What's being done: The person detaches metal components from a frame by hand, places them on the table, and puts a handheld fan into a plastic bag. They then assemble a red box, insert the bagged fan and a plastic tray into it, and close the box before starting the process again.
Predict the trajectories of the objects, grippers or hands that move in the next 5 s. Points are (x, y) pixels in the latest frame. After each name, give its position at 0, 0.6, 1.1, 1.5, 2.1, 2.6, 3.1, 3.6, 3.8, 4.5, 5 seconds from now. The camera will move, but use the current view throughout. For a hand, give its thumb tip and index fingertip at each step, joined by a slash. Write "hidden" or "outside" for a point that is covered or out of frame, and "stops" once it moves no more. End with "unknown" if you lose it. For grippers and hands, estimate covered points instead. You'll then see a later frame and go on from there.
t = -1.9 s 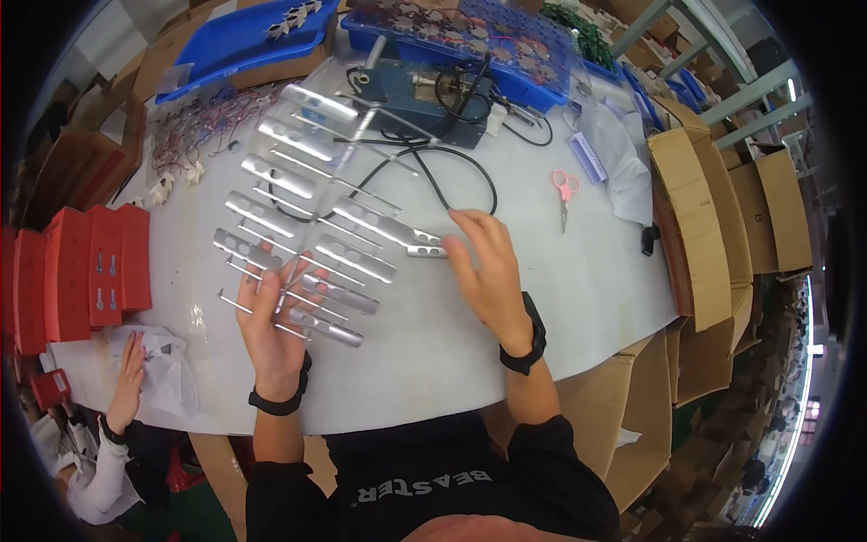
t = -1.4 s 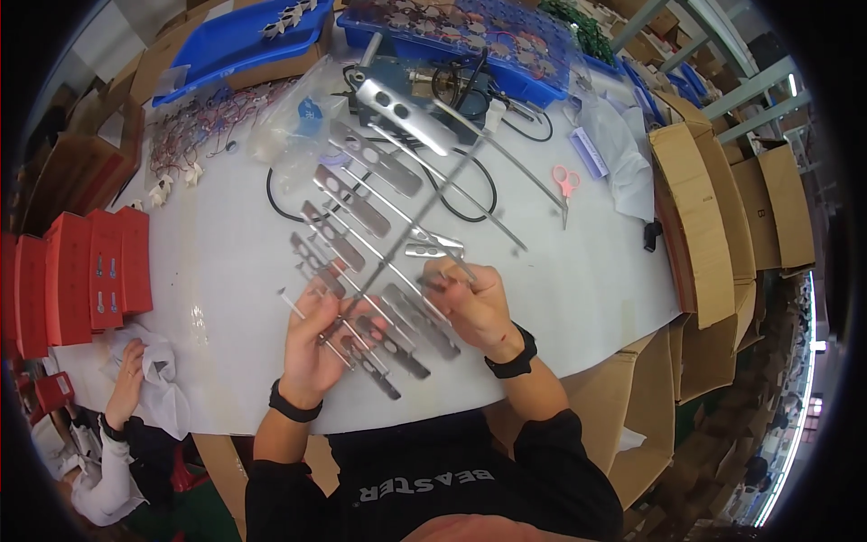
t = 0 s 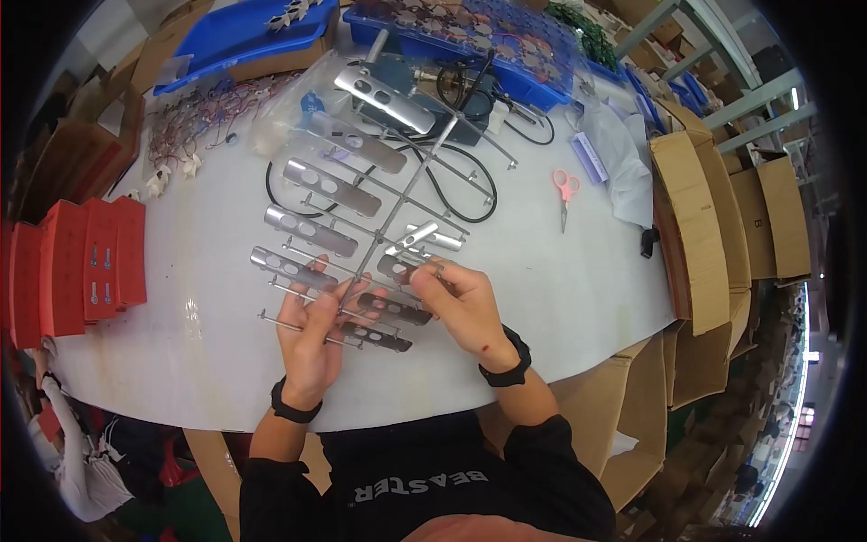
silver branched sprue frame: (387, 224) (398, 228) (334, 213) (355, 226) (369, 231) (292, 214) (334, 213) (345, 229) (343, 216) (307, 225) (351, 278)
silver plate with holes: (402, 271) (414, 303) (424, 242) (425, 247) (425, 247) (425, 247) (425, 247) (425, 247) (425, 247) hidden hidden
silver plate with holes: (394, 309) (399, 352) (367, 287) (371, 296) (389, 296) (421, 239) (436, 228) (436, 228) (436, 228) (436, 228) hidden
silver plate with holes: (375, 337) (372, 379) (356, 323) (369, 331) (388, 331) (349, 298) (369, 327) (375, 339) (371, 338) (421, 242) hidden
silver plate with holes: (293, 268) (333, 264) (263, 261) (275, 264) (291, 305) (250, 260) (279, 263) (304, 265) (280, 265) (220, 260) (432, 266)
silver plate with holes: (310, 230) (349, 235) (273, 220) (290, 224) (297, 261) (249, 223) (282, 223) (309, 226) (287, 223) (238, 219) (399, 241)
silver plate with holes: (332, 187) (369, 198) (286, 178) (304, 181) (302, 209) (248, 184) (287, 181) (316, 187) (298, 180) (259, 172) (363, 217)
silver plate with holes: (358, 142) (391, 161) (301, 137) (321, 136) (309, 150) (251, 147) (294, 139) (320, 150) (309, 139) (287, 127) (322, 196)
silver plate with holes: (385, 100) (415, 126) (318, 99) (342, 91) (321, 91) (255, 113) (304, 97) (319, 100) (325, 100) (318, 87) (281, 181)
left hand: (324, 293)/(323, 255) (324, 298)/(338, 260) (298, 282)/(298, 246) (302, 281)/(306, 251) (333, 303)/(344, 274) (272, 269)/(289, 244) (292, 282)/(318, 251) (309, 284)/(343, 262) (311, 286)/(343, 266) (242, 292)/(267, 270) (206, 264)/(267, 221)
right hand: (408, 291)/(395, 278) (406, 305)/(398, 296) (430, 252)/(438, 219) (393, 310)/(379, 284) (391, 302)/(384, 297) (427, 262)/(426, 227) (372, 338)/(363, 326) (376, 339)/(373, 329) (377, 347)/(373, 338) (446, 251)/(447, 214) (465, 273)/(445, 266)

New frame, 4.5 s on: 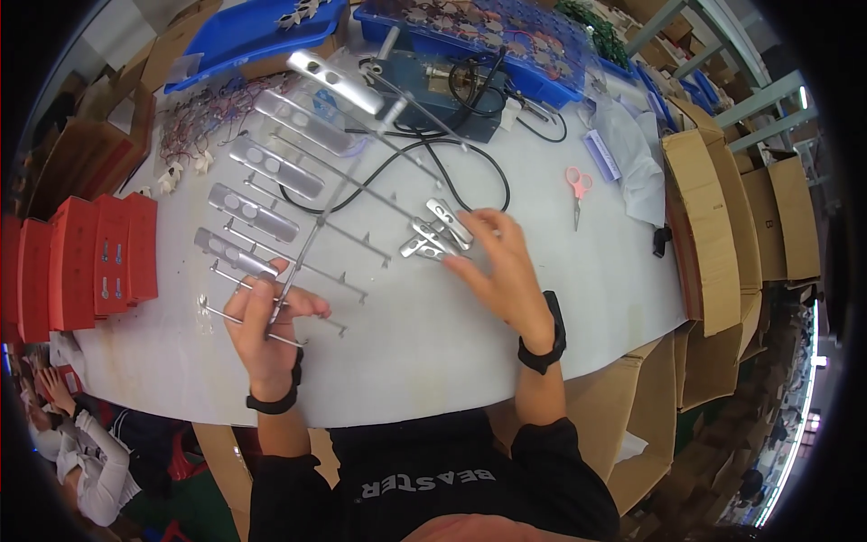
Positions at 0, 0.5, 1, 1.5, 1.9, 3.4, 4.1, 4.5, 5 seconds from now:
silver branched sprue frame: (322, 220) (366, 273) (365, 206) (408, 243) (288, 199) (338, 212) (397, 256) (414, 263) (335, 219)
silver plate with holes: (234, 253) (448, 262) (414, 286) (407, 350) (444, 238) hidden hidden hidden hidden
silver plate with holes: (253, 213) (415, 237) (422, 248) (436, 308) (359, 225) (452, 231) hidden hidden hidden
silver plate with holes: (275, 167) (379, 213) (418, 209) (451, 269) (342, 191) (397, 223) (423, 300) (446, 314) (438, 237)
silver plate with holes: (303, 122) (338, 191) (416, 168) (465, 230) (327, 155) (392, 181) (466, 268) (476, 266) (390, 188)
silver plate with holes: (335, 83) (297, 176) (414, 126) (477, 197) (313, 120) (389, 139) (474, 222) (488, 220) (386, 145)
left hand: (257, 285)/(282, 264) (221, 258)/(283, 215) (351, 295)/(311, 244) (359, 297)/(350, 262) (298, 264)/(277, 239) (333, 287)/(308, 251) (380, 322)/(377, 293) (380, 322)/(382, 291) (330, 288)/(319, 257)
right hand: (462, 248)/(463, 211) (481, 269)/(460, 263) (417, 290)/(415, 287) (404, 337)/(403, 333) (452, 246)/(457, 226) (451, 240)/(458, 214) (437, 299)/(426, 289) (446, 317)/(435, 296) (444, 246)/(447, 221)

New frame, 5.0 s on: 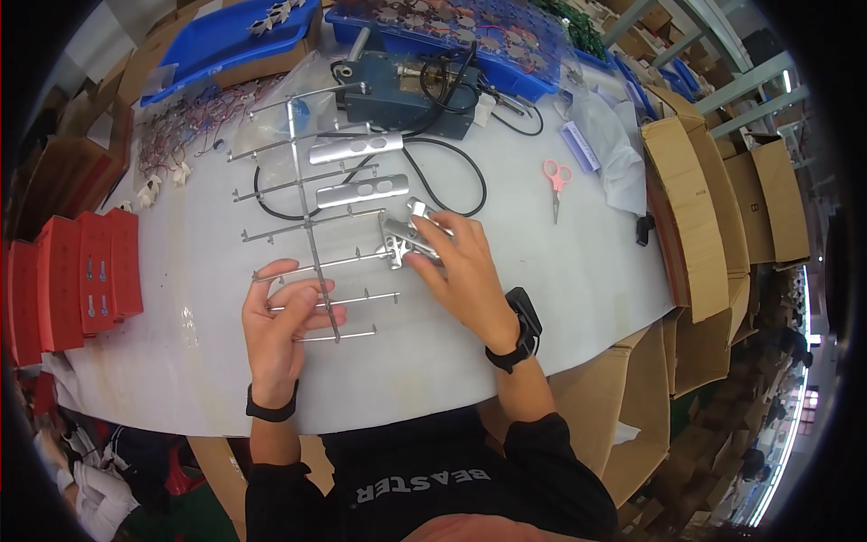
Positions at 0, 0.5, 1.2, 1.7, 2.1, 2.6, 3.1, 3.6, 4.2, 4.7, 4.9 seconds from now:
silver branched sprue frame: (309, 225) (396, 257) (355, 257) (391, 268) (388, 271) (409, 307) (369, 289) (558, 346) hidden hidden hidden
silver plate with holes: (362, 191) (439, 278) (438, 231) hidden hidden hidden hidden hidden hidden hidden hidden
silver plate with holes: (356, 148) (466, 239) (418, 194) (453, 252) (449, 248) (436, 236) hidden hidden hidden hidden hidden
left hand: (307, 294)/(295, 264) (352, 318)/(354, 309) (328, 302)/(333, 297) (339, 323)/(343, 321) (350, 331)/(349, 326) (331, 333)/(333, 322) (323, 309)/(327, 299) (268, 279)/(280, 271) (257, 252)/(268, 244) (251, 246)/(260, 239) (229, 257)/(241, 248)
right hand: (420, 246)/(422, 221) (433, 271)/(418, 275) (435, 241)/(439, 216) (450, 260)/(438, 262) (450, 249)/(454, 235) (452, 245)/(443, 213) (479, 234)/(476, 193) (698, 267)/(702, 206) unknown

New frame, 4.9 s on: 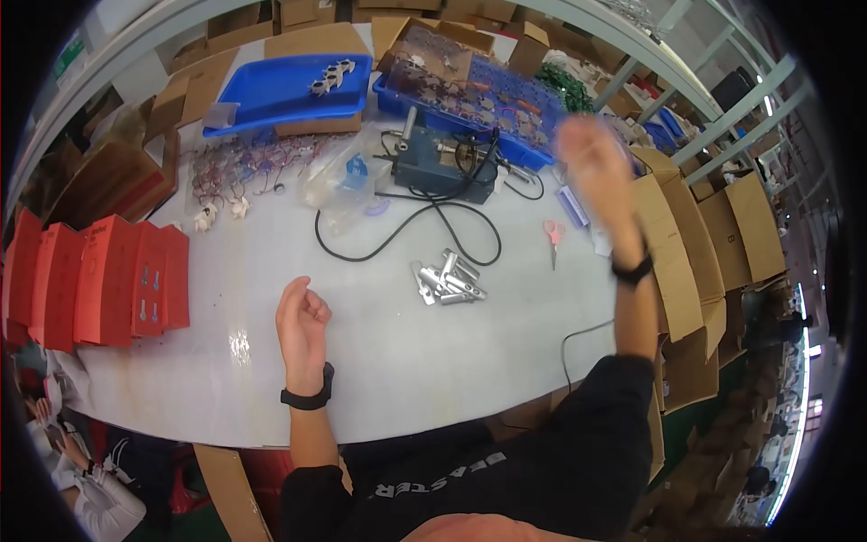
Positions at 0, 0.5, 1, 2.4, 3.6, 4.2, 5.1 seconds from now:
pile of silver plates: (447, 279) (425, 257) stops
left hand: (297, 287)/(307, 281) (311, 288)/(322, 282) (306, 304)/(319, 290) (267, 446)/(259, 446) (251, 408)/(238, 406) (247, 442)/(229, 443) (222, 490)/(175, 472)
right hand: (567, 145)/(571, 119) (425, 282)/(431, 248) (406, 376)/(395, 346) (347, 431)/(336, 410) (313, 452)/(302, 428) (302, 451)/(291, 427) (386, 470)/(354, 383)

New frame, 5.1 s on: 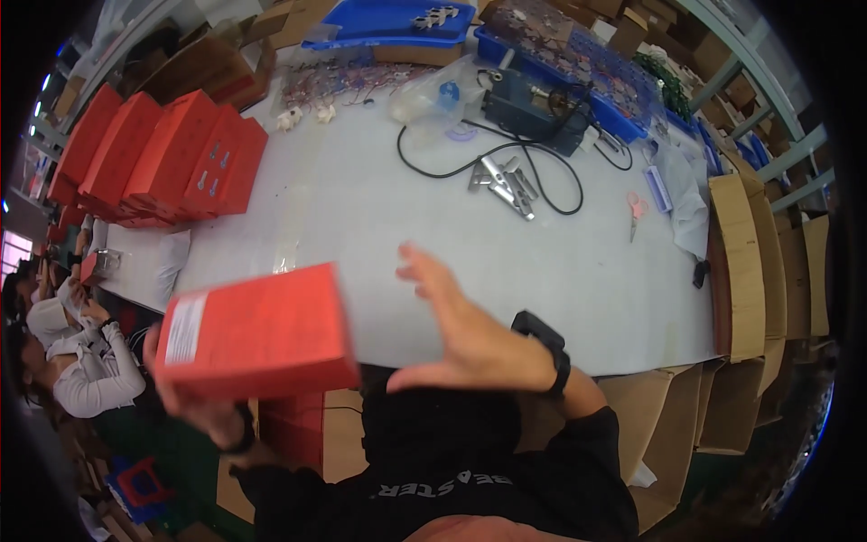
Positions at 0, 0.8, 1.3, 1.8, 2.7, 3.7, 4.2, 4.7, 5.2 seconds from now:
red cardboard box: (257, 336) (472, 205) (470, 207) (484, 217) (499, 231) (482, 202) (446, 187) (460, 208) (478, 228)
left hand: (207, 362)/(167, 330) (482, 284)/(504, 163) (454, 269)/(493, 156) (473, 260)/(500, 212) (505, 268)/(533, 207) (453, 249)/(488, 192) (453, 207)/(456, 173) (467, 226)/(448, 199) (493, 249)/(471, 243)
right hand: (397, 388)/(393, 264) (468, 271)/(505, 194) (514, 231)/(503, 175) (523, 251)/(518, 202) (536, 265)/(542, 213) (527, 251)/(538, 203) (497, 147)/(489, 123) (502, 155)/(494, 130) (524, 185)/(511, 157)

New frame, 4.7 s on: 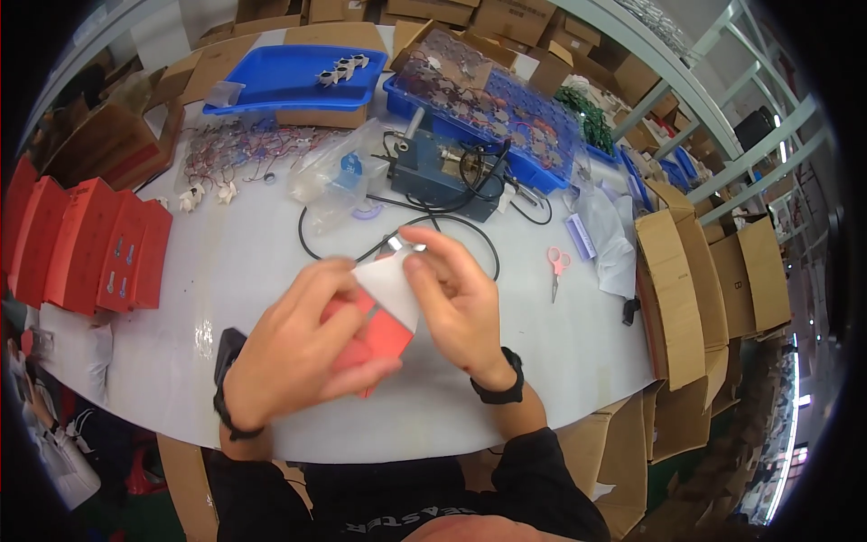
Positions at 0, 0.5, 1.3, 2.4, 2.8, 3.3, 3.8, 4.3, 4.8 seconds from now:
red cardboard box: (368, 332) (387, 368) (405, 335) (392, 340) (385, 313) (361, 291) (323, 324) (306, 319) (259, 257)
clear plastic tray: hidden hidden hidden (400, 327) (392, 288) (364, 274) (395, 354) (382, 354) (351, 310)
left hand: (378, 349)/(354, 326) (406, 382)/(382, 381) (409, 356)/(387, 361) (331, 299)/(362, 271) (324, 256)/(348, 219) (323, 361)/(362, 254) (322, 377)/(357, 274) (305, 370)/(341, 276) (254, 290)/(281, 232)
right hand: (411, 264)/(402, 231) (435, 314)/(419, 287) (425, 381)/(413, 339) (393, 389)/(424, 341) (429, 346)/(429, 335) (439, 316)/(440, 306) (433, 367)/(394, 341) (378, 369)/(362, 342) (381, 364)/(390, 346)

